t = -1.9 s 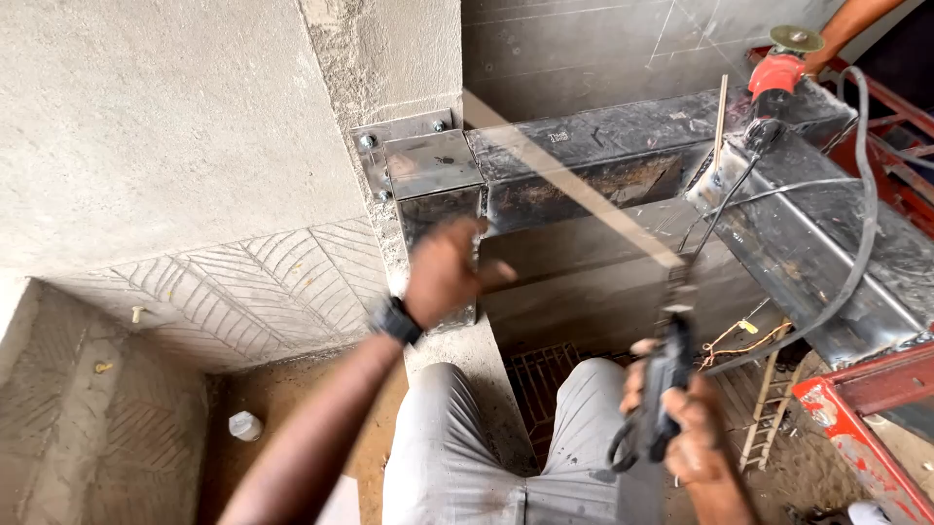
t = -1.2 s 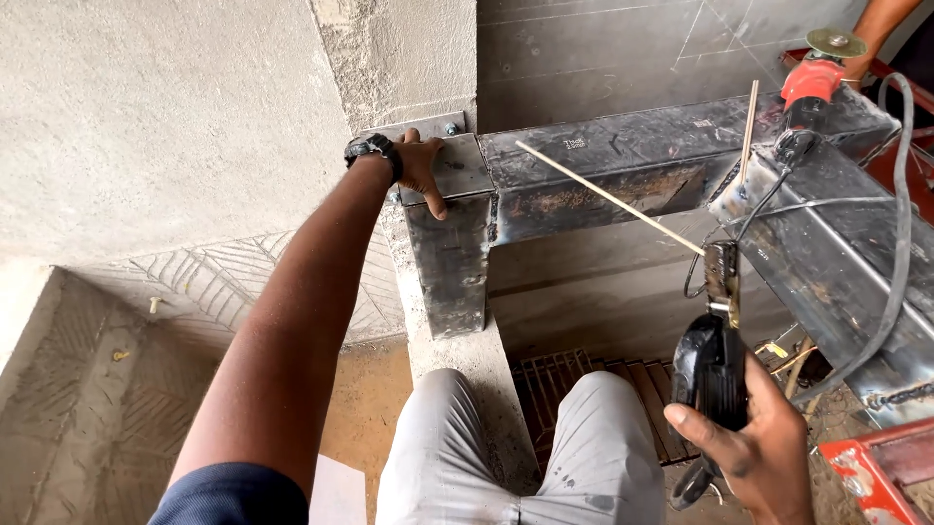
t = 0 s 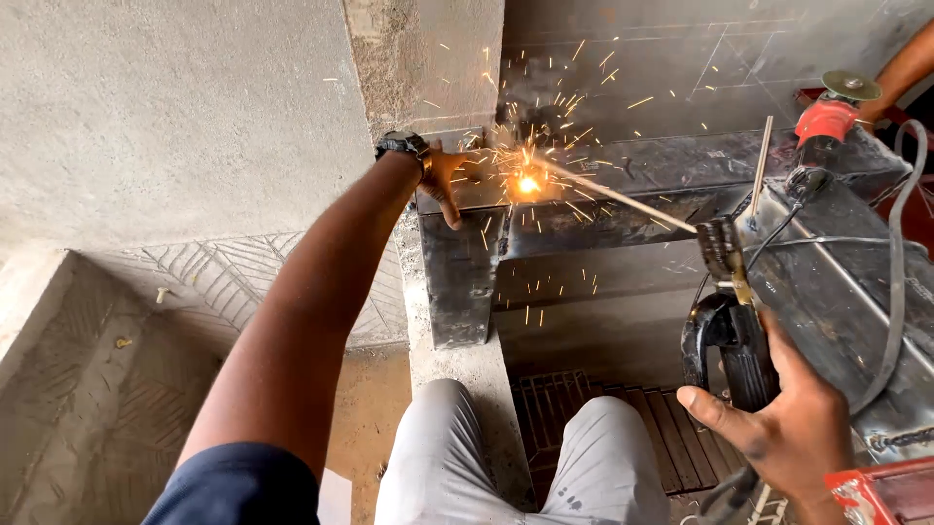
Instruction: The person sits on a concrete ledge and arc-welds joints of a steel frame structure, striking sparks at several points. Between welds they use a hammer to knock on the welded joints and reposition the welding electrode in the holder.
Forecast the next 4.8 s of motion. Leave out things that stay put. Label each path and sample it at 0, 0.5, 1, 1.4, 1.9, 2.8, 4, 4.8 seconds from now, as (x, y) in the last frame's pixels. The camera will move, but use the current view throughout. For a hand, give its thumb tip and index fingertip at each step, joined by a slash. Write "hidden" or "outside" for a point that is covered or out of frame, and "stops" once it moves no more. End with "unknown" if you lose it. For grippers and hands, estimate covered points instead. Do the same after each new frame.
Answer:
black electrode holder with welding rod: (740, 321) (717, 322) (707, 316) (695, 305) (697, 306) (704, 307) (703, 307) hidden
left hand: (451, 228)/(458, 153) (441, 224)/(453, 156) (438, 226)/(450, 148) (443, 228)/(447, 150) (440, 228)/(446, 148) (437, 227)/(444, 151) (442, 225)/(444, 153) (459, 194)/(417, 155)
right hand: (688, 390)/(755, 303) (678, 385)/(696, 332) (675, 375)/(692, 326) (668, 362)/(681, 307) (668, 364)/(681, 315) (675, 367)/(688, 320) (676, 359)/(693, 315) unknown

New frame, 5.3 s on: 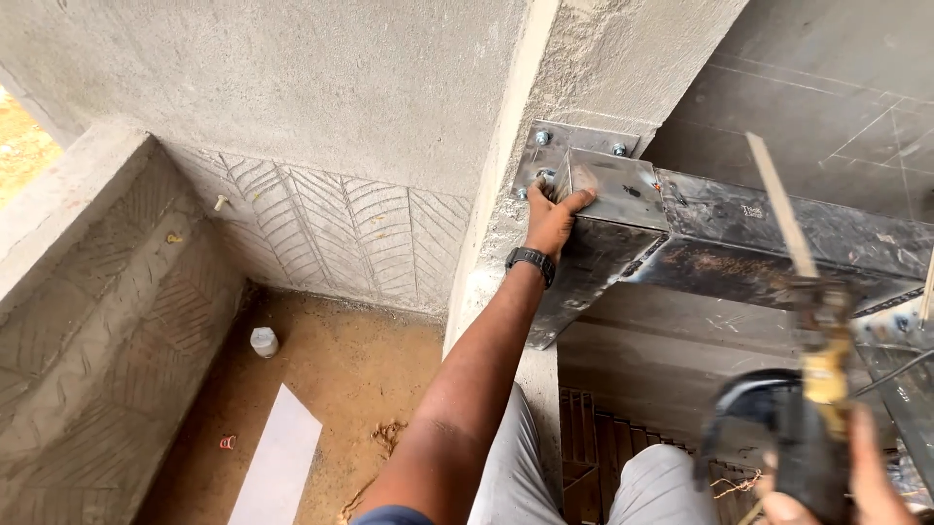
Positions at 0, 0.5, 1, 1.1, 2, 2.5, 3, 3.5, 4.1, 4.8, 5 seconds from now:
black electrode holder with welding rod: hidden (565, 377) (560, 355) (562, 356) (556, 364) (549, 368) (548, 361) (550, 362) (696, 428) (819, 482) (875, 435)
left hand: (590, 191)/(546, 178) (576, 189)/(546, 190) (575, 189)/(544, 195) (576, 190)/(544, 195) (577, 190)/(543, 199) (512, 337)/(541, 330) (525, 377)/(553, 359) (538, 383)/(557, 365) (581, 332)/(568, 302) (617, 229)/(613, 186) (614, 234)/(614, 185)

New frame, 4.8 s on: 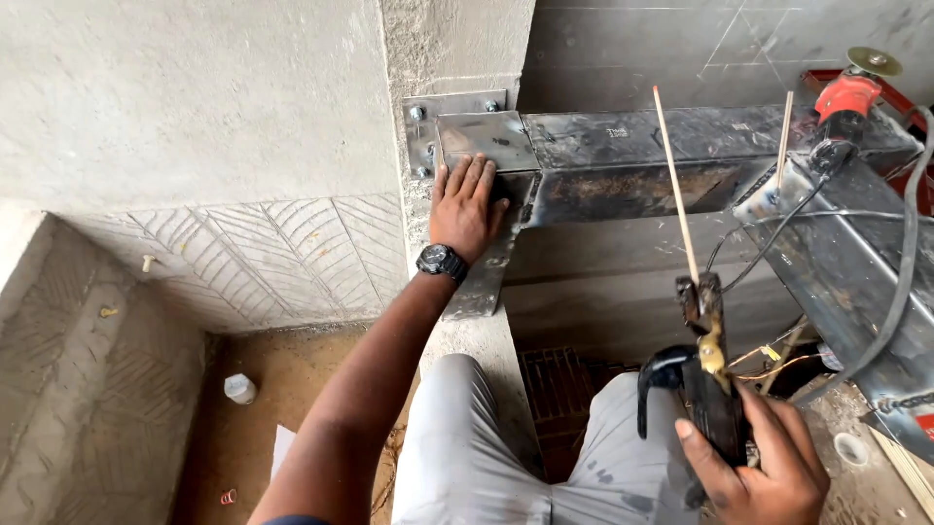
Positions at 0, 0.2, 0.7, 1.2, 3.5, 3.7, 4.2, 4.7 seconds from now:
black electrode holder with welding rod: (709, 379) (734, 324) (732, 240) (730, 221) (397, 273) stops
wooden-handled hammer: hidden hidden hidden hidden hidden (865, 40) (691, 112) (624, 127)
left hand: (503, 200)/(487, 161) (501, 206)/(485, 160) (504, 207)/(483, 167) (519, 210)/(484, 160) (378, 289)/(409, 273) (378, 295)/(408, 274) stops
right hand: (684, 422)/(729, 376) (696, 373)/(737, 333) (696, 288)/(731, 249) (701, 257)/(740, 223) outside (931, 91)/(920, 55) (664, 102)/(680, 90) (596, 80)/(596, 94)

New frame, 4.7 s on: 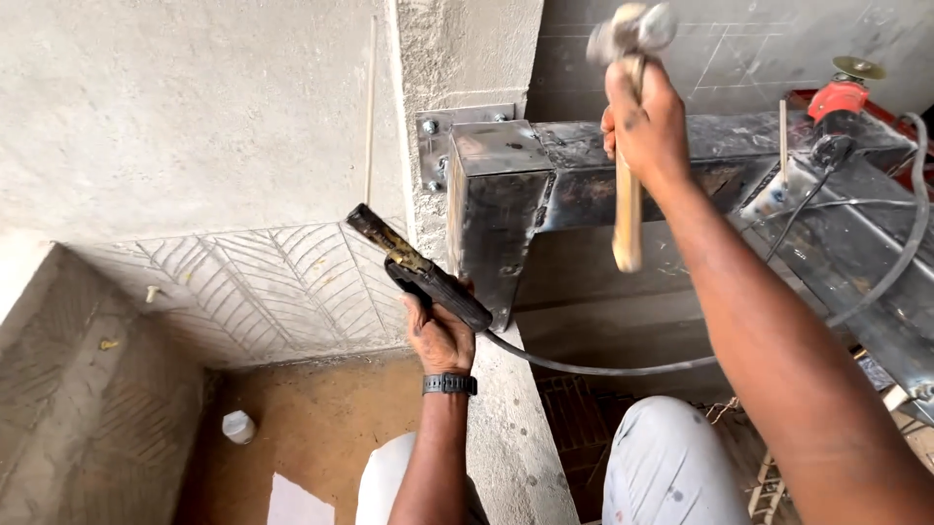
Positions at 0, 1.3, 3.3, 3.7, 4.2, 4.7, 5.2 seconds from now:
black electrode holder with welding rod: (423, 273) (429, 266) (447, 272) (453, 276) stops
wooden-handled hammer: (629, 124) (565, 106) (541, 70) (538, 64) (531, 68) (544, 67) (528, 67)
left hand: (400, 292)/(428, 268) (405, 290)/(434, 268) (418, 297)/(443, 274) (422, 299)/(453, 279) (424, 296)/(450, 283) (426, 297)/(463, 283) (422, 296)/(460, 282)
right hand: (602, 82)/(602, 97) (535, 55)/(544, 97) outside/(557, 4) outside outside/(534, 5) outside outside/(533, 4)

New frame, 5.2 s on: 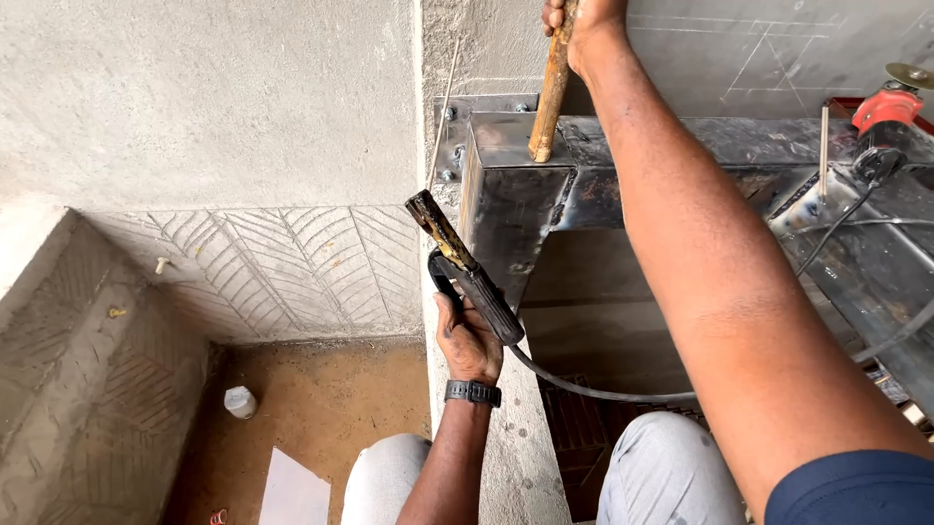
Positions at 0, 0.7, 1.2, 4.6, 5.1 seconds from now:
wooden-handled hammer: (558, 61) (566, 59) (606, 49) (669, 162) (669, 162)
right hand: outside outside (598, 16)/(598, 46) (634, 259)/(669, 225) (635, 260)/(667, 223)

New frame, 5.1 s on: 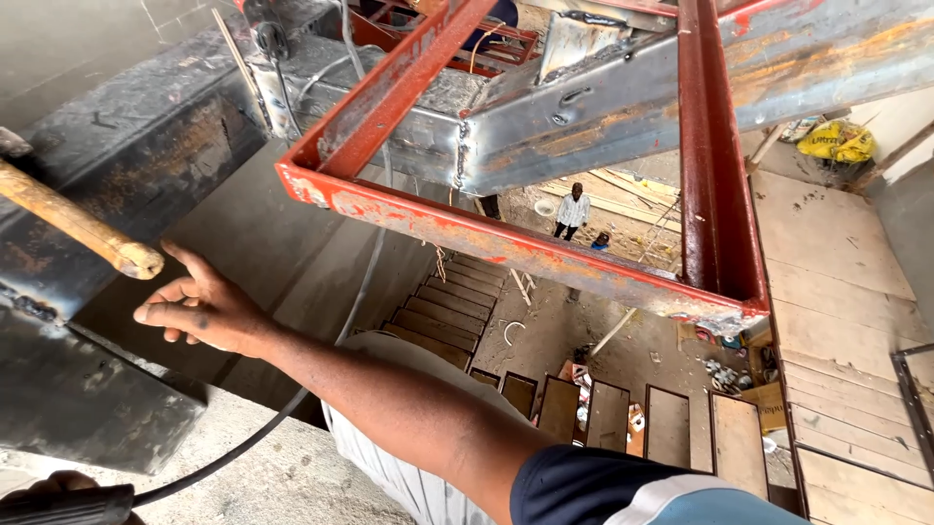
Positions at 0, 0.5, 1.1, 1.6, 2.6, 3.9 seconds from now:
wooden-handled hammer: (51, 209) (51, 209) (51, 209) (51, 209) (199, 145) (183, 146)
right hand: (145, 314)/(172, 244) (145, 315)/(152, 294) (148, 305)/(168, 273) (170, 230)/(139, 251) (219, 161)/(223, 181) (1, 367)/outside

